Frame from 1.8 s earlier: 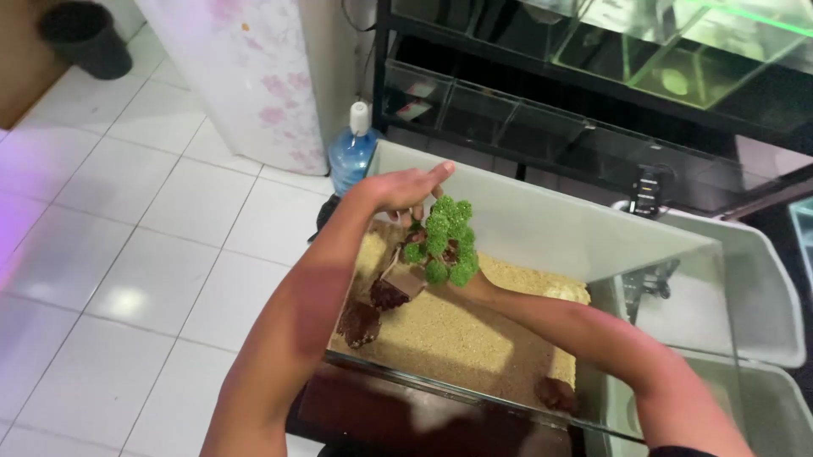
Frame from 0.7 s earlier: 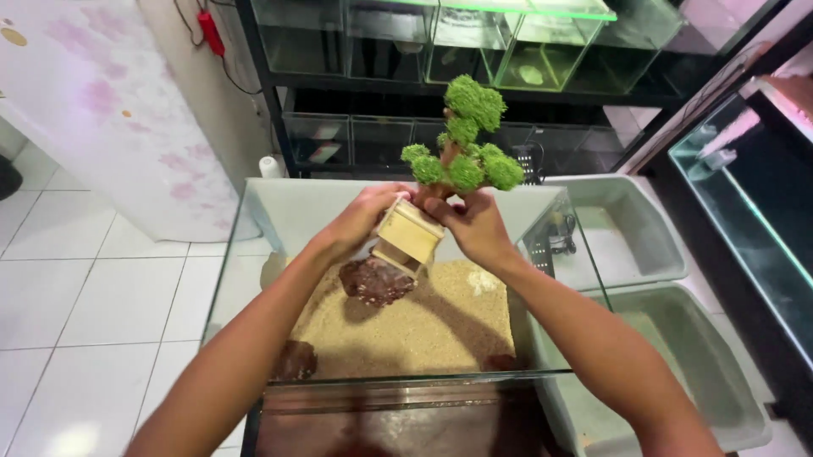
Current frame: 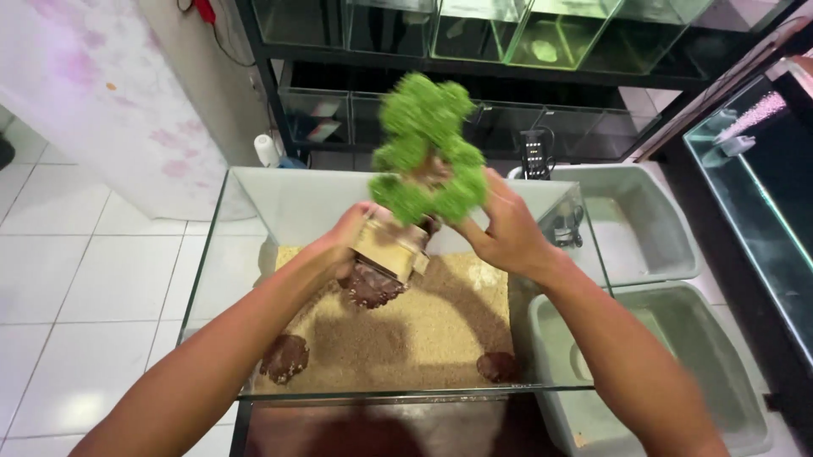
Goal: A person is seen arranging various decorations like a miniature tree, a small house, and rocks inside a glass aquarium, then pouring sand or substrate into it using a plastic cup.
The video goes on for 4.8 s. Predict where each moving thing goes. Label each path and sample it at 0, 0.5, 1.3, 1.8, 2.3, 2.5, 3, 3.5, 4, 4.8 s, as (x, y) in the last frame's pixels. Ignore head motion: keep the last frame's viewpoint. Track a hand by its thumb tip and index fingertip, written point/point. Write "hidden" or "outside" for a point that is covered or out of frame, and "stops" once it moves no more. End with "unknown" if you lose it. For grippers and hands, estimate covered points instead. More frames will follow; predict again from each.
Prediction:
miniature tree and wooden house ornament: (409, 197) (349, 142) (341, 135) (420, 179) (422, 175) (425, 187) (412, 192) (361, 200) (292, 209) (288, 257)
left hand: (373, 211)/(391, 223) (348, 153)/(365, 158) (311, 147)/(313, 144) (329, 151)/(342, 130) (343, 149)/(358, 137) (344, 151)/(355, 145) (352, 166)/(348, 129) (356, 135)/(348, 131) (353, 133)/(371, 127) (342, 163)/(388, 149)
right hand: (441, 218)/(443, 187) (436, 255)/(408, 218) (445, 215)/(455, 158) (427, 220)/(443, 178) (439, 221)/(449, 179) (465, 239)/(472, 198) (438, 213)/(440, 170) (438, 193)/(436, 151) (511, 151)/(473, 102) (413, 277)/(389, 213)

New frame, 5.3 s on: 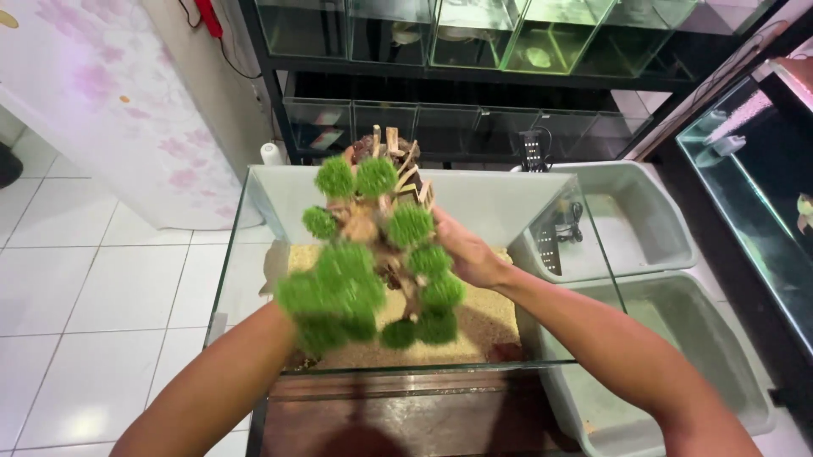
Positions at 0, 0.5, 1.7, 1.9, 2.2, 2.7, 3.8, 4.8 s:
miniature tree and wooden house ornament: (371, 241) (349, 186) (440, 200) (437, 207) (438, 212) (419, 236) (504, 126) (405, 206)
left hand: (362, 156)/(387, 153) (369, 144)/(402, 152) (417, 221)/(411, 169) (420, 223)/(421, 172) (422, 220)/(421, 168) (435, 222)/(426, 192) (435, 177)/(406, 133) (401, 197)/(452, 266)
right hand: (445, 224)/(421, 202) (473, 212)/(438, 207) (547, 212)/(533, 109) (528, 245)/(485, 170) (559, 218)/(546, 130) (510, 198)/(484, 147) (424, 222)/(424, 207) (441, 203)/(424, 185)

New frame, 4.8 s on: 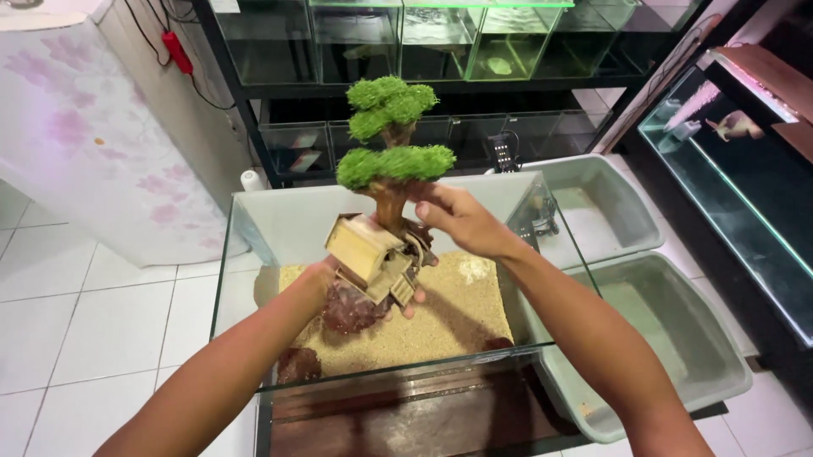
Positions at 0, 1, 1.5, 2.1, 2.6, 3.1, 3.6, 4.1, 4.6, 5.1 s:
miniature tree and wooden house ornament: (385, 216) (455, 193) (698, 222) (797, 223) (643, 184) (599, 173) (602, 168) (588, 173) (592, 180) (592, 180)
left hand: (381, 208)/(435, 268) (377, 196)/(400, 223) (571, 214)/(572, 229) (674, 223)/(654, 225) (613, 222)/(594, 220) (558, 238)/(551, 234) (558, 237)/(556, 238) (554, 235)/(554, 236) (585, 224)/(578, 222) (623, 219)/(613, 224)
right hand: (418, 209)/(400, 194) (458, 199)/(456, 192) (685, 222)/(682, 217) (778, 232)/(775, 219) (636, 192)/(639, 189) (592, 179)/(592, 176) (595, 171)/(606, 162) (584, 172)/(582, 173) (580, 192)/(580, 189) (613, 200)/(605, 197)

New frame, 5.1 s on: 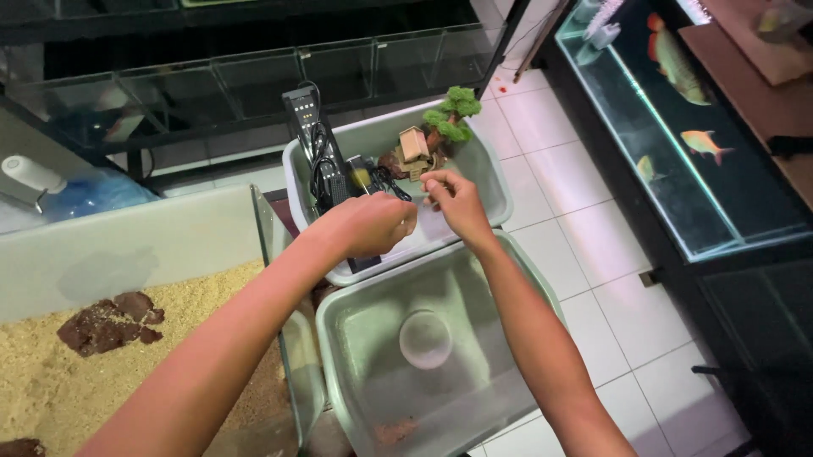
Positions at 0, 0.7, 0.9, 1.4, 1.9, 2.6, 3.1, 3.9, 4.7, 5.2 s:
large reddish-brown lava rock: (99, 329) (99, 329) (99, 329) (99, 329) (99, 329) (57, 366) outside outside outside outside
left hand: (405, 229)/(402, 231) (167, 435)/(187, 405) outside outside outside outside outside outside outside outside
right hand: (428, 181)/(421, 176) (194, 365)/(181, 348) outside outside (38, 390)/(38, 355) (70, 406)/(64, 337) outside outside outside outside

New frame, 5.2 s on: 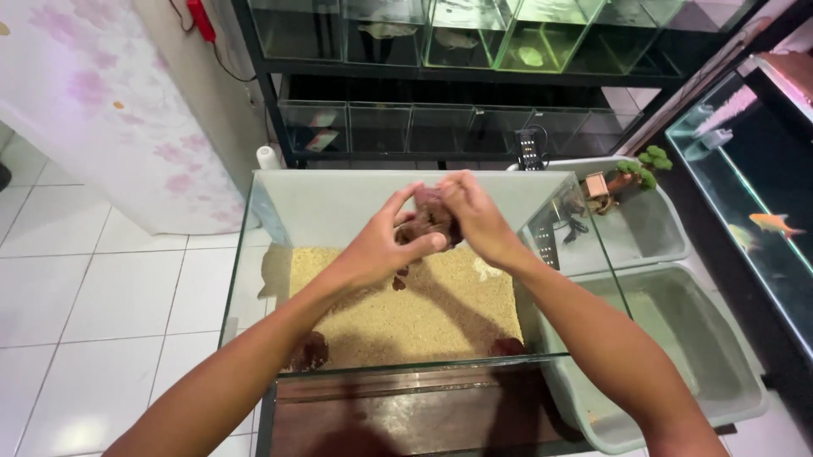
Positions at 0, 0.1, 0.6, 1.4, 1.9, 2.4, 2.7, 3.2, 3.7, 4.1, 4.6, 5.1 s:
large reddish-brown lava rock: (429, 220) (421, 225) (383, 211) (422, 214) (429, 216) (403, 231) (387, 229) (402, 232) (431, 216) (401, 236) (368, 231) (379, 229)
left hand: (445, 251)/(420, 190) (432, 233)/(415, 201) (393, 197)/(384, 191) (416, 211)/(408, 195) (403, 263)/(397, 228) (411, 202)/(412, 214) (386, 202)/(383, 230) (405, 206)/(402, 234) (403, 193)/(395, 239) (414, 208)/(414, 215) (387, 215)/(382, 225) (407, 238)/(391, 216)
right hand: (437, 193)/(429, 191) (423, 207)/(414, 192) (425, 252)/(412, 193) (415, 230)/(422, 181) (429, 219)/(430, 180) (421, 233)/(420, 162) (430, 298)/(421, 271) (414, 324)/(402, 298) (461, 197)/(433, 184) (460, 200)/(439, 167) (544, 182)/(483, 146) (434, 203)/(363, 190)

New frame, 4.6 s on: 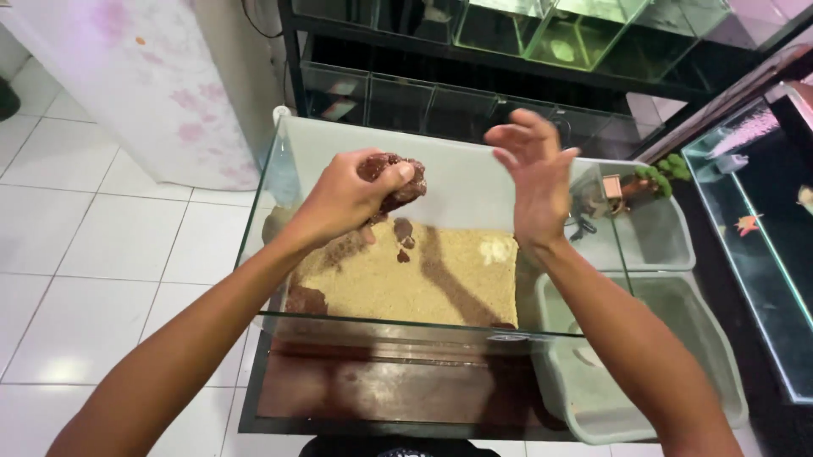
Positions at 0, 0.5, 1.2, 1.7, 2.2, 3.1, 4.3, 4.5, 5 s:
large reddish-brown lava rock: (393, 182) (404, 181) (415, 186) (427, 198) (440, 207) (555, 216) (668, 219) (634, 220) (610, 217)
left hand: (416, 165)/(406, 180) (433, 190)/(416, 172) (382, 146)/(430, 171) (407, 163)/(436, 169) (413, 156)/(438, 180) (547, 224)/(544, 174) (684, 212)/(682, 201) (639, 225)/(636, 215) (599, 222)/(603, 209)
right hand: (579, 150)/(519, 111) (464, 160)/(392, 141) (399, 197)/(432, 151) (423, 214)/(443, 151) (446, 230)/(428, 182) (568, 229)/(589, 186) (674, 225)/(680, 200) (642, 225)/(649, 207) (620, 218)/(621, 203)

